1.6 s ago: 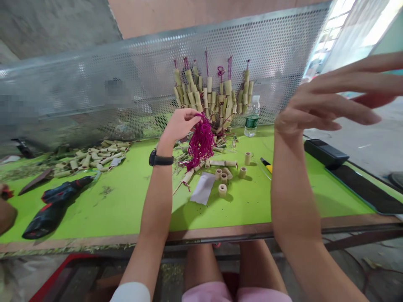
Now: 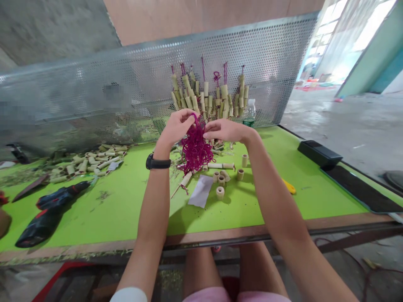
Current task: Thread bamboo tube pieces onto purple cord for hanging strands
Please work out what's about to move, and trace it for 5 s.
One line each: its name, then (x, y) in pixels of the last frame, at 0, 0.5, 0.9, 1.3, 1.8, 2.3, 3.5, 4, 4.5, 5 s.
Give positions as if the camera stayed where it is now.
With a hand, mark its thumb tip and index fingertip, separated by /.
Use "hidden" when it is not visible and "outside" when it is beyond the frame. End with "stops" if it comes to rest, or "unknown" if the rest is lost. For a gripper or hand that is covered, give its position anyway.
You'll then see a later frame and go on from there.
tangled purple cord bundle: (196, 146) (196, 147) (206, 145) (205, 140) (196, 140) (196, 135) (196, 131) (199, 133) (199, 133) (201, 128)
left hand: (196, 116)/(198, 118) (193, 117)/(196, 117) (205, 133)/(207, 128) (199, 133)/(204, 127) (189, 132)/(191, 128) (201, 126)/(197, 121) (199, 123)/(196, 119) (202, 122)/(199, 120) (198, 120)/(198, 116) (197, 122)/(195, 117)
right hand: (202, 139)/(203, 138) (204, 142)/(206, 144) (203, 127)/(209, 129) (207, 112)/(211, 115) (242, 88)/(241, 97) unknown

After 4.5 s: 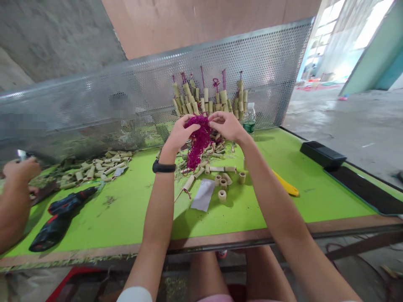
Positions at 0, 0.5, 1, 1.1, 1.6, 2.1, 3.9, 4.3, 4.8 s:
tangled purple cord bundle: (200, 138) (202, 133) (197, 128) (199, 129) (196, 129) (199, 129) (206, 130) (204, 133) (208, 133)
left hand: (199, 126)/(199, 121) (197, 127)/(196, 122) (196, 122)/(189, 120) (197, 123)/(189, 121) (191, 120)/(185, 120) (195, 122)/(191, 117) (196, 120)/(193, 111) (197, 125)/(198, 118) (201, 121)/(199, 121)
right hand: (205, 125)/(208, 123) (211, 115)/(213, 112) (202, 125)/(204, 124) (201, 124)/(202, 124) (208, 116)/(211, 122) (209, 115)/(210, 111) unknown

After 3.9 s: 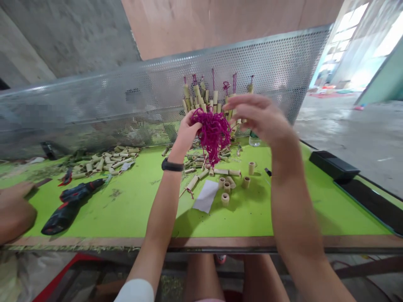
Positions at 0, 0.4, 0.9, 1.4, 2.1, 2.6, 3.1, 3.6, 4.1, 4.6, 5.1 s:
left hand: (204, 122)/(203, 113) (205, 127)/(206, 120) (210, 123)/(207, 123) (199, 123)/(201, 116) (205, 123)/(202, 121) (209, 122)/(203, 119) (209, 119)/(204, 118) (203, 124)/(199, 119) (210, 122)/(205, 117) (211, 118)/(205, 118) (203, 117)/(199, 114)

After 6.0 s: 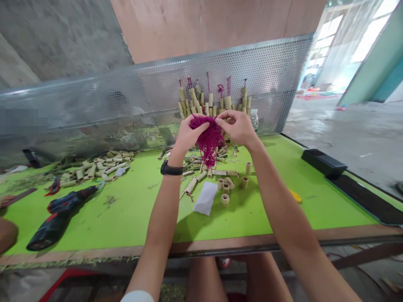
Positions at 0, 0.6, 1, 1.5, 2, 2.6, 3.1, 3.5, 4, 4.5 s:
tangled purple cord bundle: (209, 137) (208, 136) (208, 132) (211, 131) (214, 136) (214, 126) (210, 128) (206, 124) (215, 128) (214, 131)
left hand: (209, 124)/(207, 119) (205, 118)/(201, 120) (202, 119)/(198, 118) (209, 124)/(204, 117) (209, 118)/(207, 118) (203, 116)/(205, 109) (213, 119)/(204, 109) (211, 116)/(201, 108) (158, 107)/(175, 102) (219, 122)/(213, 123)
right hand: (214, 120)/(215, 123) (277, 102)/(252, 103) (207, 124)/(207, 118) (207, 117)/(210, 117) (216, 103)/(221, 122) (221, 100)/(221, 114) (215, 103)/(217, 111) (207, 112)/(212, 114) (225, 103)/(224, 107) (214, 105)/(215, 111)

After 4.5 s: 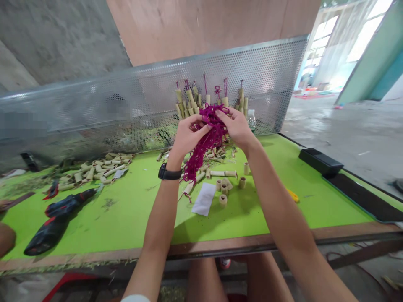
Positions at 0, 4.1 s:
tangled purple cord bundle: (210, 132) (230, 113)
left hand: (215, 123)/(209, 124) (226, 134)/(220, 138)
right hand: (210, 107)/(212, 112) (257, 82)/(246, 97)

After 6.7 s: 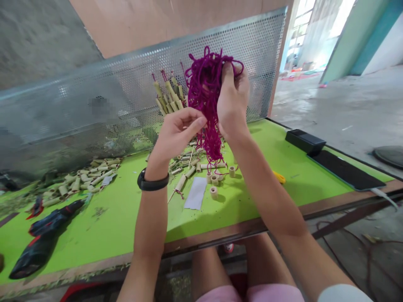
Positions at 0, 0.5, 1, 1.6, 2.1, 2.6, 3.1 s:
tangled purple cord bundle: (208, 94) (207, 99) (205, 102) (218, 98) (219, 98) (223, 96) (228, 96)
left hand: (210, 120)/(202, 127) (184, 133)/(185, 136) (212, 138)/(193, 146) (202, 119)/(187, 135) (200, 121)/(198, 120) (204, 132)/(201, 121) (200, 129)/(207, 128)

